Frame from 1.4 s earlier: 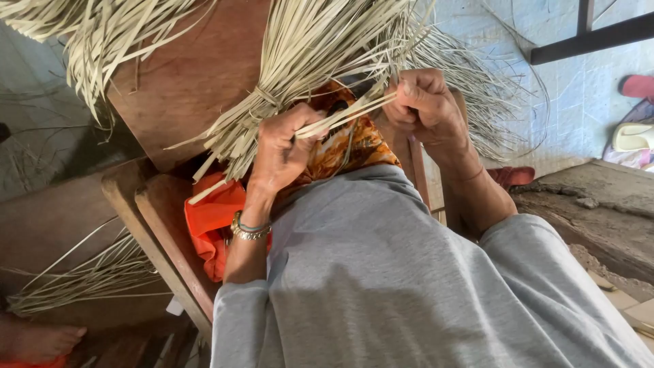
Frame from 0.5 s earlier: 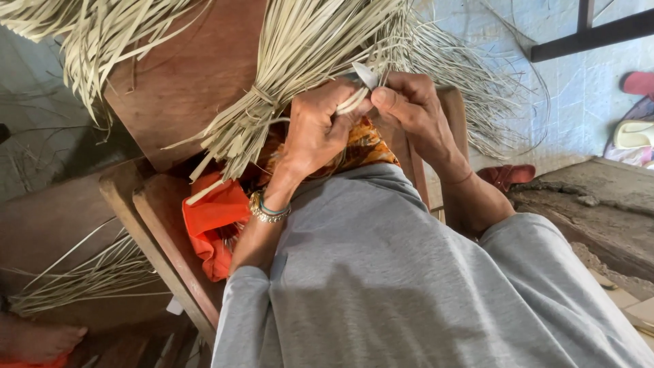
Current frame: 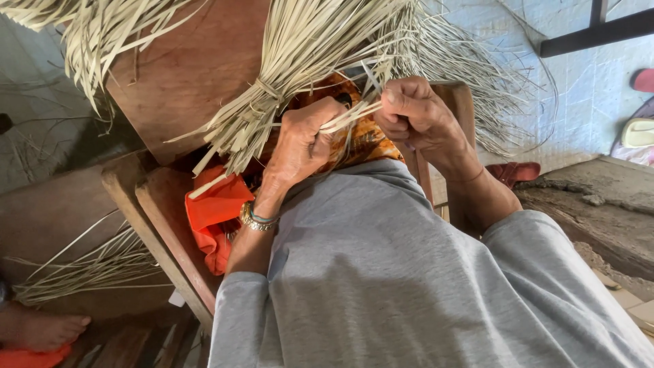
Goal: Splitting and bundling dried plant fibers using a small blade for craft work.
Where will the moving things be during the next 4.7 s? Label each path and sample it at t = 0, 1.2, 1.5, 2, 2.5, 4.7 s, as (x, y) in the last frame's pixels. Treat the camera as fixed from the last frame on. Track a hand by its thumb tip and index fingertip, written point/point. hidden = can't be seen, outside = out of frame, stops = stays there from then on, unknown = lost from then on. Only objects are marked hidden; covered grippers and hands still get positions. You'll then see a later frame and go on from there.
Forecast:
small knife with purple handle: (377, 86) (436, 81) (458, 75) (523, 83) (592, 123) (206, 76)
few long dried fiber strips: (350, 116) (353, 113) (361, 108) (397, 103) (315, 93) (80, 118)
left hand: (338, 117)/(349, 121) (265, 157)/(287, 147) (259, 155)/(283, 147) (262, 163)/(287, 146) (274, 131)/(279, 131) (78, 132)/(87, 129)
right hand: (383, 92)/(397, 118) (445, 65)/(446, 103) (475, 49)/(472, 92) (562, 29)/(552, 84) (637, 36)/(627, 72) (152, 67)/(166, 79)

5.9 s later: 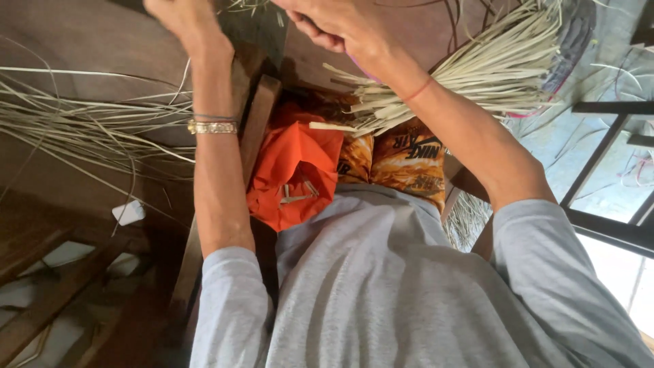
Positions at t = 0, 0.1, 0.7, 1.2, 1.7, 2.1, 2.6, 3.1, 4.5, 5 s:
small knife with purple handle: (358, 64) (350, 62) (305, 49) (354, 83) (428, 114) (430, 106) (437, 112) (461, 122) (511, 136) (495, 144)
few long dried fiber strips: (250, 5) (243, 3) (303, 18) (317, 49) (415, 63) (423, 84) (430, 83) (445, 89) (359, 177) (344, 191)
right hand: outside/(296, 25) (276, 2)/(287, 28) (298, 61)/(336, 70) (360, 89)/(369, 106) (407, 79)/(400, 92) (432, 47)/(410, 77) (427, 95)/(418, 99) (452, 69)/(446, 91) (542, 83)/(526, 102) (496, 90)/(500, 111)

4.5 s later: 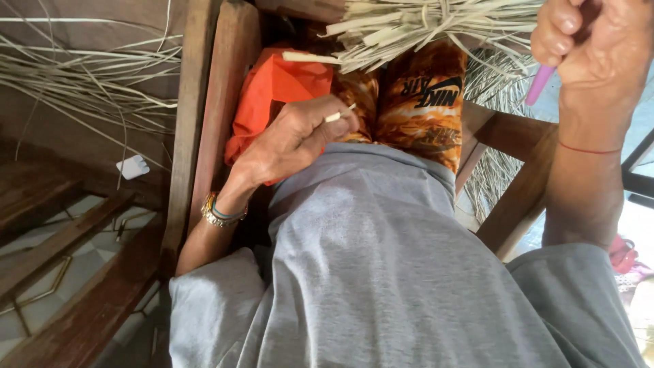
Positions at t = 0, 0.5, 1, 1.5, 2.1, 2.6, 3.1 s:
small knife with purple handle: (552, 59) (527, 70) (504, 31) (527, 36) (601, 38) (601, 40) (525, 70)
few long dried fiber strips: (342, 113) (327, 133) (493, 15) (522, 38) (515, 10) outside outside
left hand: (343, 121)/(349, 130) (318, 111)/(327, 92) (478, 24)/(470, 29) (518, 42)/(468, 75) (367, 43)/(342, 89) (245, 12)/(249, 46) outside/(338, 43)
right hand: outside/(578, 7) outside/(538, 22) (500, 13)/(493, 45) (546, 29)/(520, 67) outside/(625, 23) outside/(643, 0) (505, 54)/(493, 75)

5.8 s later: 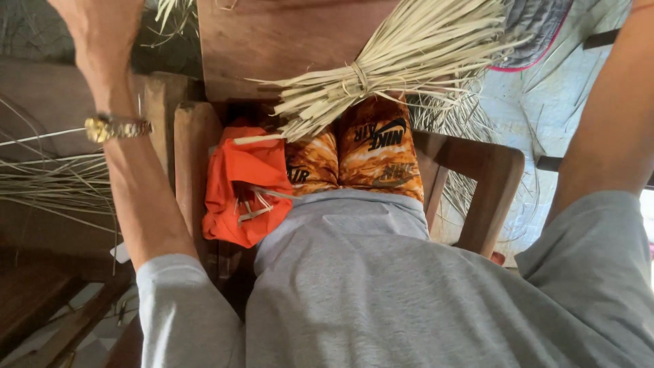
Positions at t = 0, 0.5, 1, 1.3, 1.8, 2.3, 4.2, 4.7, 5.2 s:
small knife with purple handle: hidden hidden (348, 144) (303, 175) (280, 182) (297, 185) hidden hidden (457, 126)
tied bundle of dried fibers: (393, 61) (393, 61) (393, 61) (393, 61) (393, 61) (393, 61) (393, 61) (393, 61) (371, 75)
orange fabric bag: (247, 186) (247, 186) (247, 186) (230, 187) (227, 192) (240, 187) stops

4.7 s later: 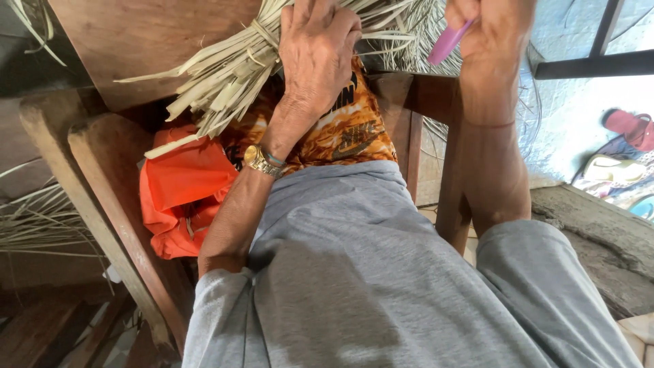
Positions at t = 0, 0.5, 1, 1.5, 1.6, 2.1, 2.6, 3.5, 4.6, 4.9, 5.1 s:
small knife with purple handle: hidden (414, 62) (427, 55) (445, 46) (441, 49) (430, 57) (424, 63) (436, 57) (434, 58) (446, 60) (453, 61)
tied bundle of dried fibers: (276, 31) (283, 26) (271, 32) (265, 38) (257, 45) (281, 27) (286, 23) stops
thin dried fiber strips: hidden (383, 35) (382, 32) (388, 27) (387, 26) (373, 35) (390, 33) (409, 15) (403, 28) stops
left hand: (353, 24)/(346, 35) (361, 31)/(356, 34) (318, 16)/(334, 27) (324, 48)/(330, 22) (326, 47)/(327, 27) (282, 52)/(281, 52) (345, 14)/(359, 15) (392, 15)/(385, 20) unknown

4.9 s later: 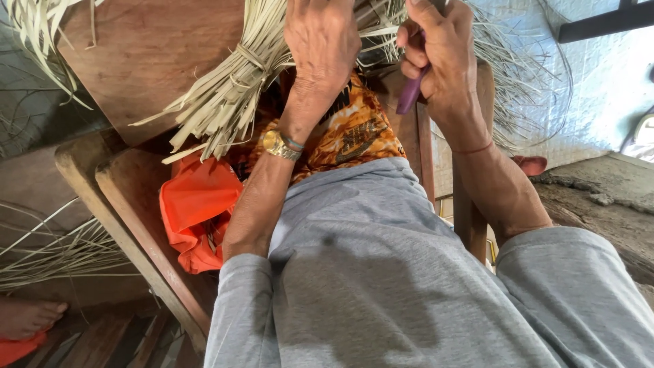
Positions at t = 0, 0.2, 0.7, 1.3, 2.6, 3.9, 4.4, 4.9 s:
small knife with purple handle: (425, 51) (431, 51) (424, 36) (428, 37) (433, 52) (417, 41) (420, 37) (476, 18)
thin dried fiber strips: (380, 29) (382, 26) (382, 4) (382, 2) (385, 17) (367, 16) (363, 30) (378, 27)
left hand: outside (344, 3)/outside (361, 13)/(365, 25) (350, 13)/(361, 21) (325, 9)/outside (350, 24)/(353, 25) (258, 49)/(264, 27) (244, 46)/(253, 31)
right hand: outside/(408, 23) outside outside outside/(412, 11) outside/(415, 13) outside/(377, 8) outside/(398, 1) outside

